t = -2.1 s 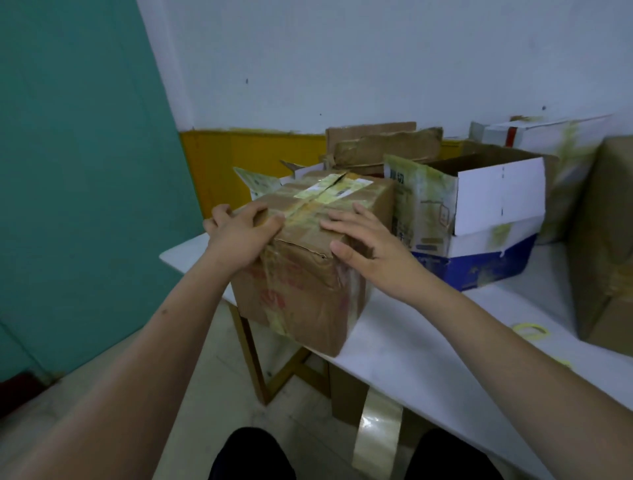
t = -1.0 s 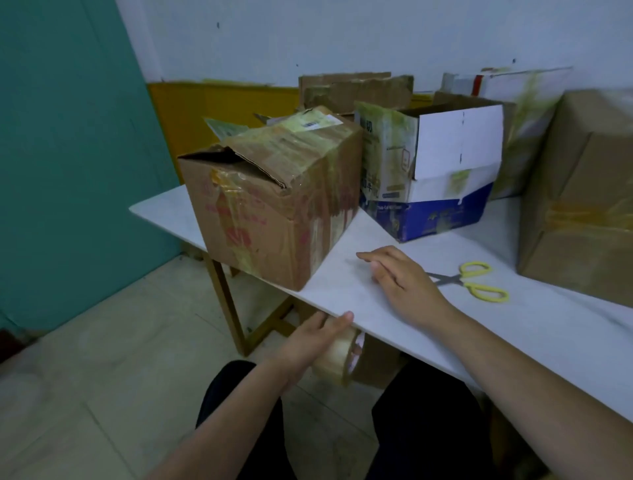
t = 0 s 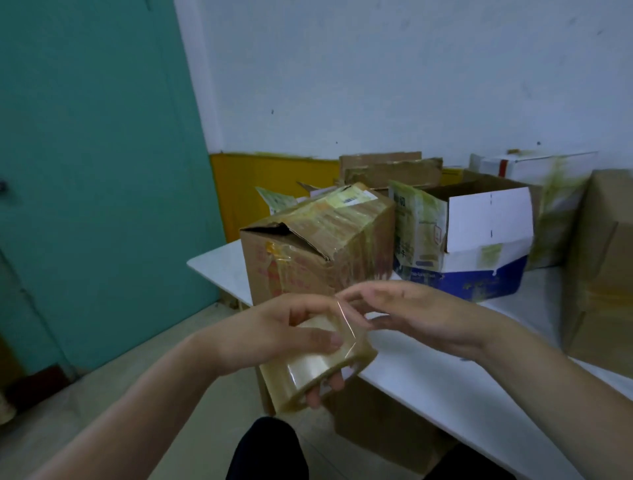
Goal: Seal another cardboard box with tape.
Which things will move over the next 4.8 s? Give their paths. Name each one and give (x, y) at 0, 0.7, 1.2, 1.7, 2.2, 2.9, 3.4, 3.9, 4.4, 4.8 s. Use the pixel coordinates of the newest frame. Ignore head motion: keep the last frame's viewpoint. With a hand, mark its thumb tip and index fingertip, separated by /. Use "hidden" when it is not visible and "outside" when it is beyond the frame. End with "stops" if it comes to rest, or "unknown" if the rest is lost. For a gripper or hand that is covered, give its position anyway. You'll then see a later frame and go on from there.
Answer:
brown cardboard box with red print and label: (318, 247) (318, 247) (318, 247) (317, 241) (310, 258) (312, 257) (312, 257) (311, 260) (312, 261) (303, 256)
roll of clear packing tape: (316, 361) (280, 251) (314, 177) (319, 179) (312, 183) (306, 184) (306, 184) (241, 191) (193, 260) (202, 271)
left hand: (340, 338)/(365, 328) (319, 203)/(327, 226) (339, 168)/(317, 150) (324, 196)/(304, 185) (307, 198)/(302, 187) (301, 194)/(290, 175) (302, 191)/(291, 171) (240, 186)/(272, 148) (192, 247)/(245, 217) (203, 257)/(224, 210)
right hand: (359, 289)/(332, 303) (351, 189)/(351, 192) (350, 159)/(345, 160) (362, 194)/(360, 190) (369, 192)/(378, 188) (370, 199)/(376, 203) (374, 197)/(376, 204) (357, 195)/(356, 193) (353, 194)/(354, 202) (220, 232)/(245, 213)

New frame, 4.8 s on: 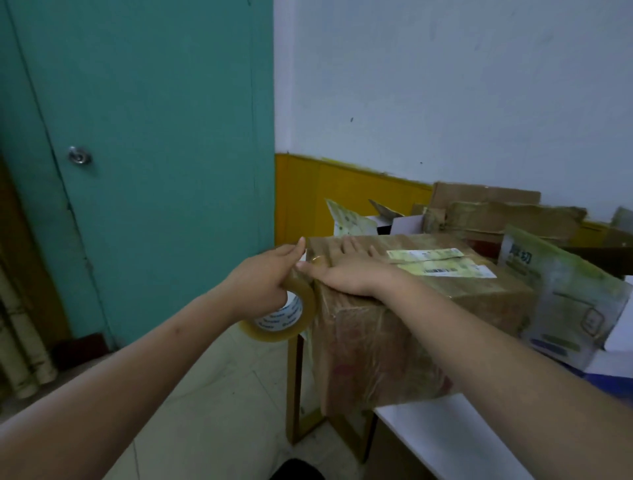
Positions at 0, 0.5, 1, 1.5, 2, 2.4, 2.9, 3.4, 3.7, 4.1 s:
brown cardboard box with red print and label: (405, 317) (435, 321) (444, 329) (444, 329) (444, 329) (430, 320) (428, 312) stops
roll of clear packing tape: (277, 309) (340, 333) (338, 336) (338, 336) (338, 336) (333, 341) (322, 361) (325, 366) (299, 398) (385, 450)
yellow-handled scissors: outside outside outside outside (505, 249) (370, 227) (405, 332) (363, 326) (370, 370) (503, 459)
left hand: (276, 285)/(307, 233) (354, 277)/(349, 294) (555, 356)/(558, 339) (578, 398)/(604, 398) (338, 243)/(326, 257) (367, 298)/(357, 308) (349, 311)/(355, 320) (362, 321)/(357, 322) (335, 352)/(337, 355) (405, 370)/(410, 371)
right hand: (301, 262)/(327, 238) (360, 274)/(352, 245) outside outside (500, 277)/(496, 278) (365, 228)/(364, 252) (389, 330)/(425, 384) (347, 315)/(380, 363) (370, 372)/(383, 393) outside

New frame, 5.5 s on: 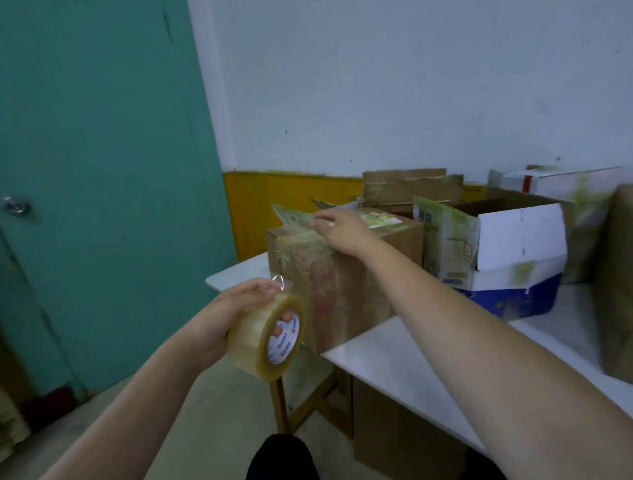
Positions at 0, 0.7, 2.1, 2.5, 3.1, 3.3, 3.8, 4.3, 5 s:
roll of clear packing tape: (267, 335) (334, 317) (352, 424) (366, 422) (360, 404) stops
left hand: (281, 290)/(287, 290) (348, 281)/(349, 281) (368, 355)/(324, 332) (367, 348)/(325, 328) (278, 252)/(279, 236) (284, 265)/(286, 237) (283, 265)/(285, 241) (300, 251)/(280, 237) (310, 342)/(313, 363)
right hand: (309, 219)/(311, 215) (369, 249)/(391, 234) (367, 351)/(384, 355) (379, 343)/(396, 341) (296, 261)/(293, 237) (301, 275)/(294, 246) (298, 271)/(297, 249) (293, 283)/(294, 247) (374, 324)/(366, 318)

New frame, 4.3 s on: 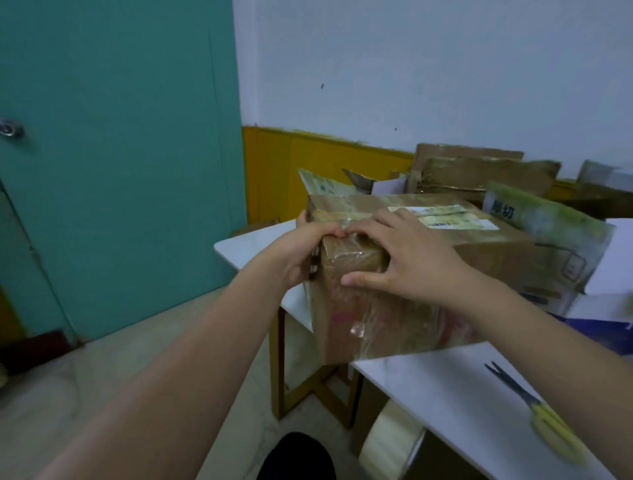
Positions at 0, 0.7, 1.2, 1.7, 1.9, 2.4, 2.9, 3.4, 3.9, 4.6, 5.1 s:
roll of clear packing tape: (393, 442) (393, 442) (372, 461) (347, 442) (323, 420) (351, 372) (369, 348) (374, 355) (369, 392) (362, 387) (362, 387)
yellow-handled scissors: (539, 411) (539, 411) (539, 411) (539, 411) (539, 411) (539, 411) (539, 411) (539, 411) (539, 411) (488, 373) (402, 305)
left hand: (345, 233)/(316, 210) (345, 353)/(342, 378) (418, 418)/(411, 431) (425, 410)/(426, 421) (392, 369)/(399, 385) (395, 295)/(335, 275) (376, 285)/(341, 263) (370, 290)/(341, 267) (377, 336)/(338, 334) (368, 338)/(375, 332) (365, 339)/(371, 338)
right hand: (342, 279)/(342, 227) (443, 351)/(429, 338) (446, 370)/(429, 369) (416, 395)/(407, 394) (411, 355)/(407, 354) (344, 247)/(346, 243) (335, 213)/(336, 211) (327, 269)/(309, 225) (370, 257)/(363, 211) (528, 414)/(543, 413) (423, 333)/(411, 331)

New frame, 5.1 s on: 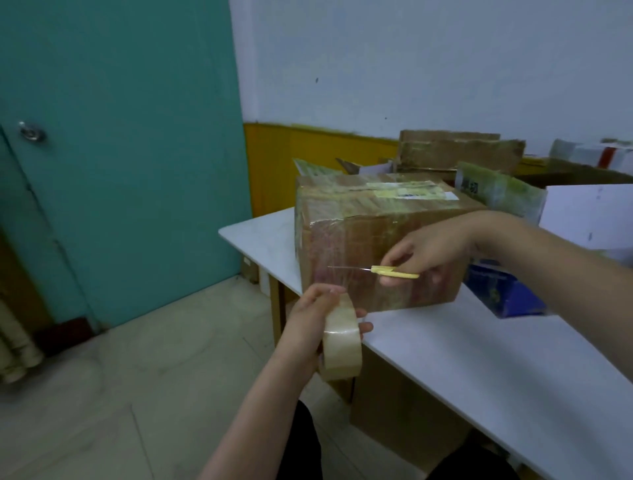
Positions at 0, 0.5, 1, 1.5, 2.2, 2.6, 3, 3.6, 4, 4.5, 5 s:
roll of clear packing tape: (340, 336) (342, 337) (351, 369) (370, 372) (303, 346) (286, 321) (282, 257) (243, 222) (253, 231) stops
yellow-handled scissors: (376, 269) (364, 271) (420, 298) (456, 333) (444, 321) (436, 313) stops
left hand: (338, 292)/(344, 293) (342, 291)/(349, 292) (360, 317)/(366, 318) (384, 321)/(389, 321) (322, 298)/(326, 300) (314, 266)/(321, 273) (305, 213)/(310, 195) (297, 203)/(296, 157) (306, 215)/(303, 168) stops
right hand: (378, 279)/(374, 282) (359, 286)/(363, 285) (413, 307)/(413, 312) (462, 317)/(463, 319) (319, 256)/(311, 208) (299, 255)/(302, 245) (329, 195)/(335, 204) (382, 195)/(380, 208) (388, 203)/(387, 205) (388, 202)/(396, 204) (389, 209)/(415, 209)

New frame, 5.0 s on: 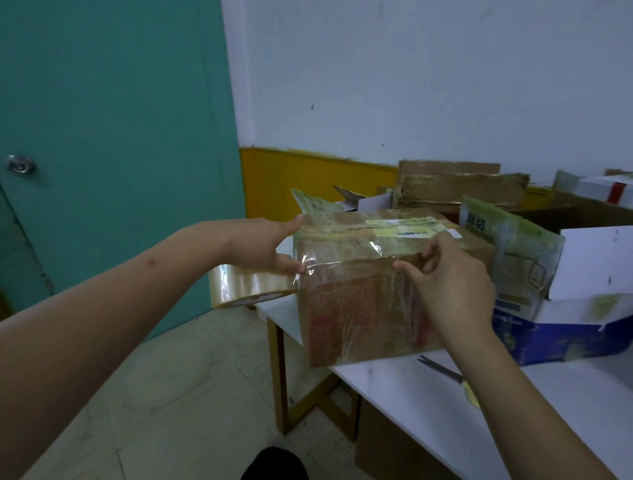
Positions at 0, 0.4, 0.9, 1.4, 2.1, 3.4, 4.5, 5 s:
brown cardboard box with red print and label: (386, 285) (386, 285) (386, 285) (386, 285) (386, 285) (408, 305) stops
roll of clear packing tape: (251, 283) (252, 284) (252, 284) (256, 305) (256, 305) (358, 388) (297, 346) (291, 346)
yellow-handled scissors: (459, 380) (459, 380) (459, 380) (459, 380) (459, 380) (351, 230) (387, 365) (374, 363)
left hand: (305, 265)/(303, 210) (306, 265)/(304, 210) (302, 267)/(303, 210) (291, 280)/(278, 239) (298, 267)/(271, 277) (405, 353)/(403, 359) (358, 330)/(353, 331) (351, 336)/(347, 329)
right hand: (395, 258)/(423, 259) (389, 264)/(384, 252) (305, 270)/(293, 249) (295, 272)/(295, 244) (498, 382)/(498, 383) (341, 240)/(354, 260) (382, 370)/(362, 392) (364, 380)/(356, 395)

